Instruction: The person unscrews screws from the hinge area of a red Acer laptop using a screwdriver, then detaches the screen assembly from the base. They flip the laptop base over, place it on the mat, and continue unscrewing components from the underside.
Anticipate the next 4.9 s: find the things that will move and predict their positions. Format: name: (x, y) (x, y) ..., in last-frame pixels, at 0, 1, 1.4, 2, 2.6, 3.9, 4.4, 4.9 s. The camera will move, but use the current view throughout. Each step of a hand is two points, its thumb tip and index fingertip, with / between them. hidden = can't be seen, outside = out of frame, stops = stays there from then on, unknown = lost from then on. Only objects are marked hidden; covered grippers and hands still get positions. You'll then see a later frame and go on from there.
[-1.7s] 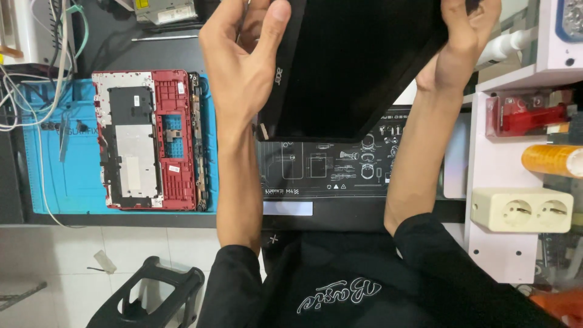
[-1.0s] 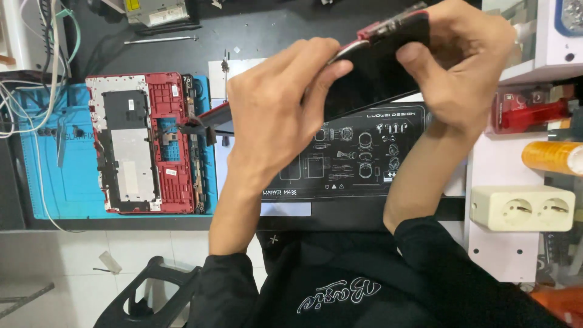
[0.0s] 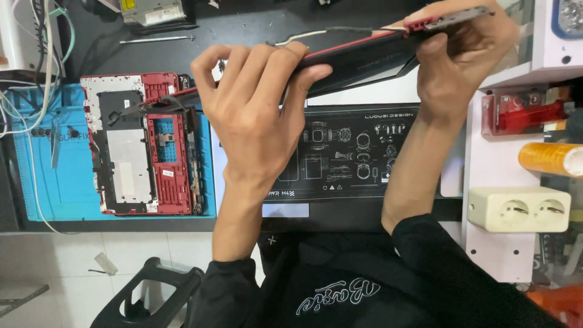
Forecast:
Acer laptop screen assembly: (328, 66) (348, 45) (351, 55) (354, 51) (283, 73) (365, 45) (363, 49) (371, 50)
left hand: (324, 62)/(301, 50) (273, 43)/(283, 8) (146, 104)/(136, 60) (187, 71)/(188, 51) (197, 81)/(205, 67) (225, 57)/(233, 54) (230, 54)/(234, 50) (212, 50)/(231, 41)
right hand: (432, 46)/(433, 17) (476, 10)/outside (507, 19)/outside (498, 19)/outside (285, 68)/(280, 33) (259, 52)/(256, 48) (263, 49)/(261, 48) (263, 44)/(260, 36)

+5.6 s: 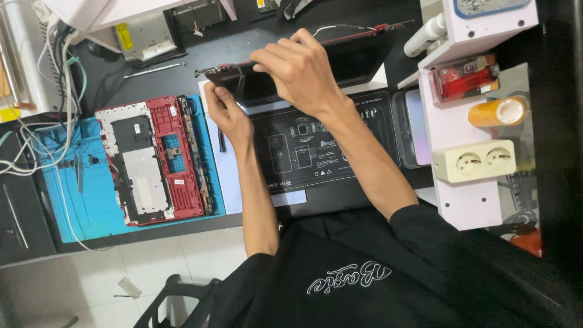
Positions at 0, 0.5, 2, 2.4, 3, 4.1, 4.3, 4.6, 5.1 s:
Acer laptop screen assembly: (339, 62) (339, 65) (294, 77) (276, 97) (307, 104) (303, 86) (302, 88) (302, 89) (307, 84)
left hand: (218, 85)/(229, 85) (232, 86)/(241, 84) (229, 45)/(228, 40) (233, 31)/(230, 51) (275, 56)/(267, 61) (255, 126)/(242, 114) (254, 127)/(241, 115) (255, 126)/(243, 114) (266, 131)/(262, 120)
right hand: (258, 68)/(259, 60) (253, 65)/(257, 58) (388, 29)/(388, 23) (356, 111)/(350, 97) (367, 124)/(359, 113) (367, 134)/(369, 113) (366, 136)/(367, 118) (366, 137)/(368, 123) (368, 136)/(369, 125)

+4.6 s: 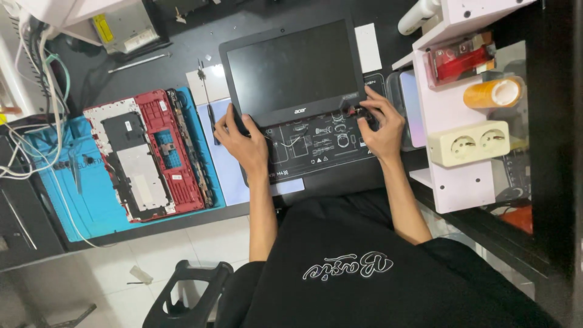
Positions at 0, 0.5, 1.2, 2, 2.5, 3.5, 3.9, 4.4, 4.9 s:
Acer laptop screen assembly: (291, 71) (296, 65) (303, 65) (302, 70) (302, 70) (299, 74) stops
black and silver metal plate: (134, 163) (134, 163) (134, 163) (134, 163) (134, 163) (134, 163) (134, 163) (144, 159) (150, 163)
left hand: (245, 115)/(231, 104) (257, 119)/(252, 108) (260, 123)/(258, 116) (260, 151)/(245, 143) (263, 155)/(243, 147) (266, 136)/(247, 125) (244, 144)/(223, 136) (180, 174)/(132, 181) (192, 180)/(141, 184)
right hand: (362, 116)/(363, 101) (364, 115)/(365, 103) (370, 114)/(372, 102) (371, 139)/(379, 125) (352, 158)/(352, 154) (357, 101)/(364, 81) (349, 103)/(354, 87) (325, 108)/(322, 97) (163, 110)/(153, 85)

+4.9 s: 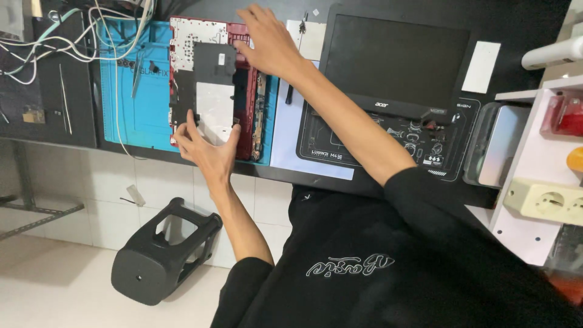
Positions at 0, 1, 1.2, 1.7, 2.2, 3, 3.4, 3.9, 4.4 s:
red laptop palmrest frame: (219, 84) (208, 76) (231, 75) (344, 83) (377, 77) (367, 65) (374, 43) (419, 71) (406, 68)
black and silver metal plate: (214, 93) (166, 121) (108, 144) (217, 88) (229, 92) stops
left hand: (237, 128)/(188, 111) (208, 145)/(160, 142) (166, 152)/(122, 160) (238, 122)/(193, 106) (292, 111)/(296, 97) (286, 3)/outside (330, 56)/(336, 40) (383, 5)/(389, 21) (334, 51)/(336, 58)
right hand: (240, 44)/(242, 14) (225, 27)/(225, 12) (282, 28)/(284, 14) (426, 81)/(428, 72) (454, 102)/(460, 94) (450, 116)/(444, 95) (411, 141)/(417, 107) (495, 104)/(513, 74) (485, 89)/(497, 71)

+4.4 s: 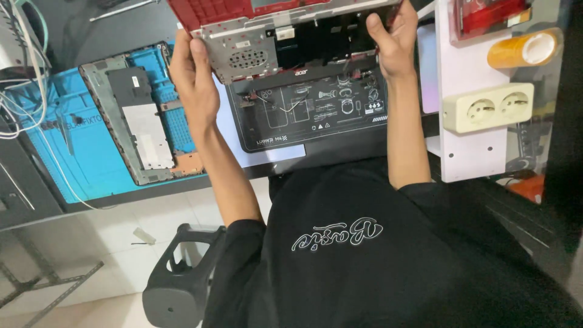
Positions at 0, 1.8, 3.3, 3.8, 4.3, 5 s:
red laptop palmrest frame: (291, 26) (280, 53) (293, 35) (289, 34) stops
left hand: (199, 38)/(210, 43) (194, 46)/(192, 31) (208, 49)/(213, 49) (205, 49)/(211, 47) (207, 44)/(210, 39) (207, 39)/(206, 32)

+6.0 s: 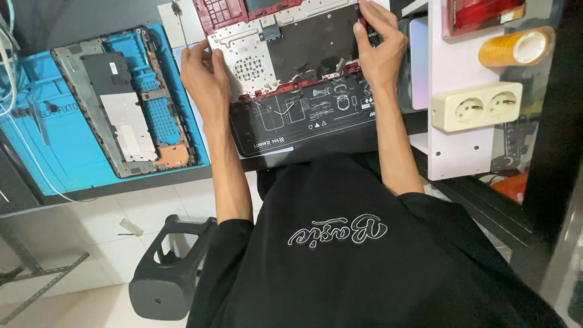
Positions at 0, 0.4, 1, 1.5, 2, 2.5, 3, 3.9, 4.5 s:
red laptop palmrest frame: (281, 32) (284, 30) (283, 34) (284, 29) (282, 30) (284, 19) (276, 26) (286, 36) (279, 30)
left hand: (218, 51)/(211, 44) (243, 88)/(247, 72) (348, 92)/(355, 53) (342, 84)/(354, 50) (340, 83)/(348, 41) (291, 105)/(277, 71) (237, 117)/(225, 90) (234, 104)/(232, 92) (240, 125)/(210, 111)
right hand: (359, 26)/(364, 3) (365, 66)/(365, 44) (372, 80)/(371, 63) (362, 69)/(380, 40) (360, 63)/(371, 46) (329, 61)/(340, 30) (248, 114)/(233, 93) (245, 106)/(245, 96) (357, 55)/(370, 27)

